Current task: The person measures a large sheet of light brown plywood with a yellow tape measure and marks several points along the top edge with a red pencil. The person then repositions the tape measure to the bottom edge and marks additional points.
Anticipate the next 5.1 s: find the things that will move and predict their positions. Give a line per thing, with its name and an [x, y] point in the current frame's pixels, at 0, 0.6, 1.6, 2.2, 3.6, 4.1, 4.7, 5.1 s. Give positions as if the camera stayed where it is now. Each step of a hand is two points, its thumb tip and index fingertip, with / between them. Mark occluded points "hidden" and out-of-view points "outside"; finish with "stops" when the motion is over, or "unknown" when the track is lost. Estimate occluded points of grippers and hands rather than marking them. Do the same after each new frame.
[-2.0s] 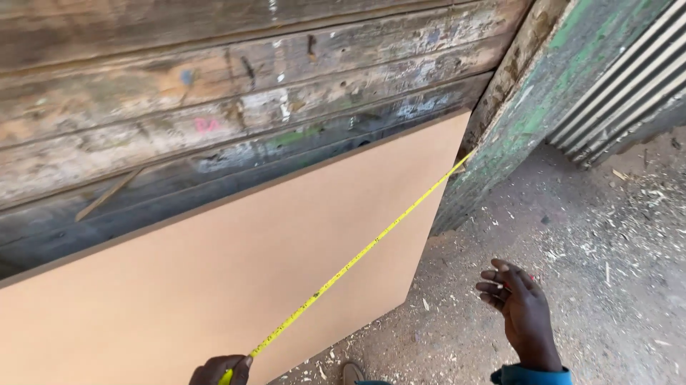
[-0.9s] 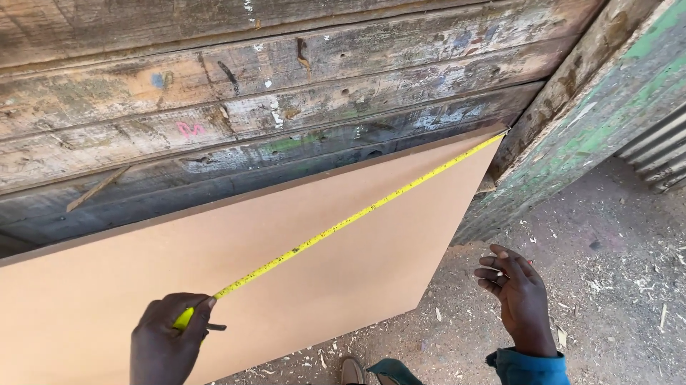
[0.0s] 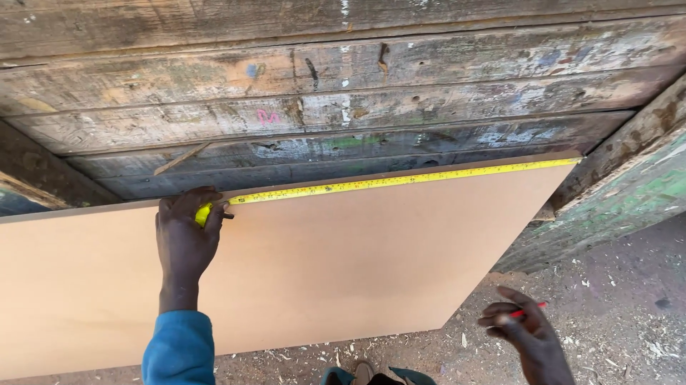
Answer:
yellow tape measure: [204, 215] [161, 217] stops
red pencil: [522, 312] [376, 370] [379, 315] [391, 267] [396, 204] stops
left hand: [220, 205]/[218, 196] [176, 207]/[177, 198] [175, 201]/[175, 193] [177, 204]/[173, 208] [183, 201]/[177, 199] stops
right hand: [499, 319]/[497, 293] [366, 367]/[353, 362] [360, 331]/[365, 296] [394, 281]/[393, 254] [367, 195]/[365, 190] stops

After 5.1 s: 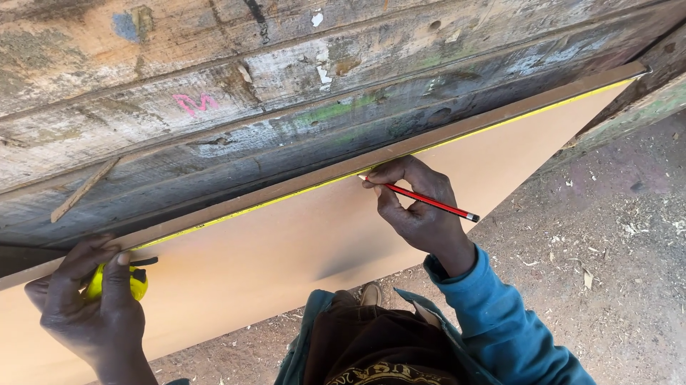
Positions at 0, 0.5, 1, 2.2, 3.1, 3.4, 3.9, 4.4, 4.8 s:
red pencil: [419, 198] [419, 197] [417, 196] [408, 262] [421, 239] [414, 211] [414, 205] [414, 203] [413, 212]
right hand: [378, 187]/[376, 184] [377, 185]/[375, 183] [378, 189]/[372, 184] [376, 262]/[368, 262] [383, 227]/[378, 219] [372, 197]/[373, 190] [375, 187]/[374, 183] [374, 188]/[372, 186] [376, 205]/[374, 203]

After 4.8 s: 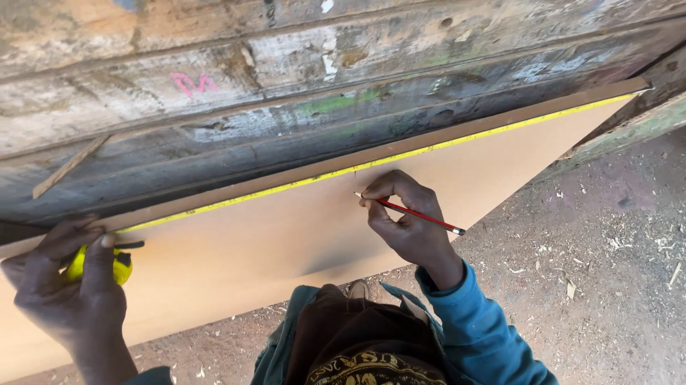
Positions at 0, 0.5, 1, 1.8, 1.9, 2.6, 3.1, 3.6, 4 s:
red pencil: [411, 213] [387, 226] [373, 219] [371, 215] [367, 220] [391, 272] [372, 297] [380, 327] [376, 351]
left hand: [109, 228]/[98, 233] [113, 235]/[100, 235] [113, 236]/[101, 235] [113, 232]/[96, 229] [113, 228]/[95, 231] [108, 231]/[93, 235] [109, 235]/[91, 234] [108, 236]/[91, 239] [104, 243]/[92, 240]
right hand: [374, 203]/[372, 200] [344, 212]/[342, 207] [335, 198]/[332, 194] [334, 195]/[329, 190] [336, 200]/[329, 195] [356, 272]/[351, 274] [342, 305]/[336, 306] [352, 340]/[347, 338] [348, 359]/[343, 361]

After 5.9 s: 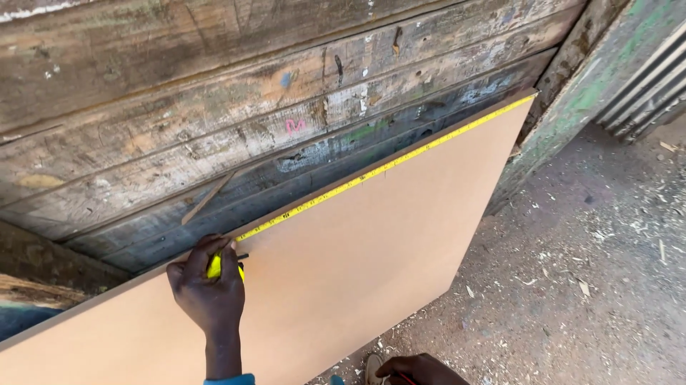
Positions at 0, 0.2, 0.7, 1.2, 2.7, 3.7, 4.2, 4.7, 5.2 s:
yellow tape measure: [217, 266] [214, 269] [218, 269] [221, 266] [207, 276] [107, 325] stops
red pencil: [406, 379] [410, 333] [421, 212] [409, 195] [431, 304] [406, 367] [423, 198] [413, 189] [396, 199]
left hand: [225, 247]/[226, 239] [224, 248]/[223, 242] [227, 249]/[226, 240] [230, 248]/[230, 239] [216, 251]/[216, 251] [121, 292]/[119, 290] [125, 288]/[123, 293] [124, 298]/[123, 296] [125, 299]/[123, 297]
right hand: [387, 384]/[376, 376] [392, 323]/[367, 301] [388, 200]/[381, 201] [376, 188]/[374, 184] [403, 312]/[403, 316] [376, 365]/[368, 365] [395, 188]/[391, 185] [384, 182]/[379, 178] [367, 193]/[363, 189]

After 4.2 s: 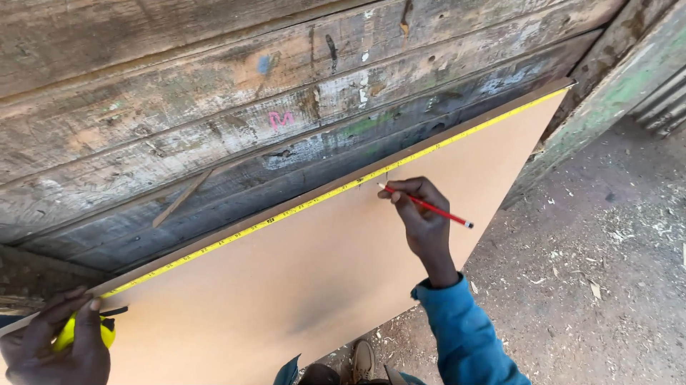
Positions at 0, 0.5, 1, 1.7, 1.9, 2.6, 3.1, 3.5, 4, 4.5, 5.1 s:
red pencil: [427, 206] [416, 195] [396, 205] [368, 217] [360, 221] [341, 230] [318, 241] [301, 247] [282, 257] [258, 271] [228, 279]
right hand: [395, 192]/[391, 189] [383, 185]/[378, 180] [363, 196]/[359, 192] [335, 210]/[329, 206] [325, 214]/[320, 210] [308, 223]/[302, 220] [289, 235]/[280, 230] [271, 242]/[261, 237] [251, 250]/[240, 248] [224, 267]/[213, 265] [196, 276]/[184, 274]

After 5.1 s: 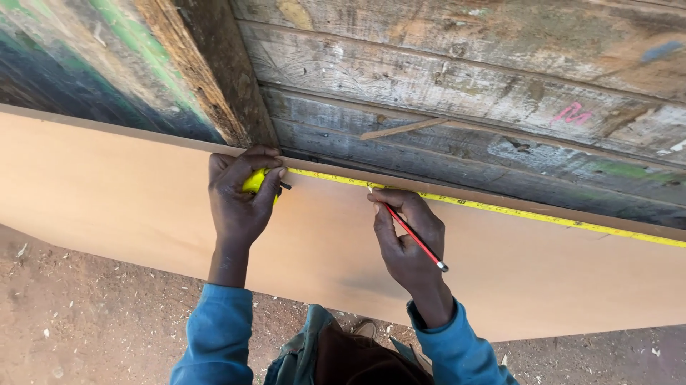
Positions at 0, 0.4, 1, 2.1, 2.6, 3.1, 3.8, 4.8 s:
red pencil: [409, 230] [388, 226] stops
right hand: [382, 206]/[375, 197] [364, 201]/[356, 194] stops

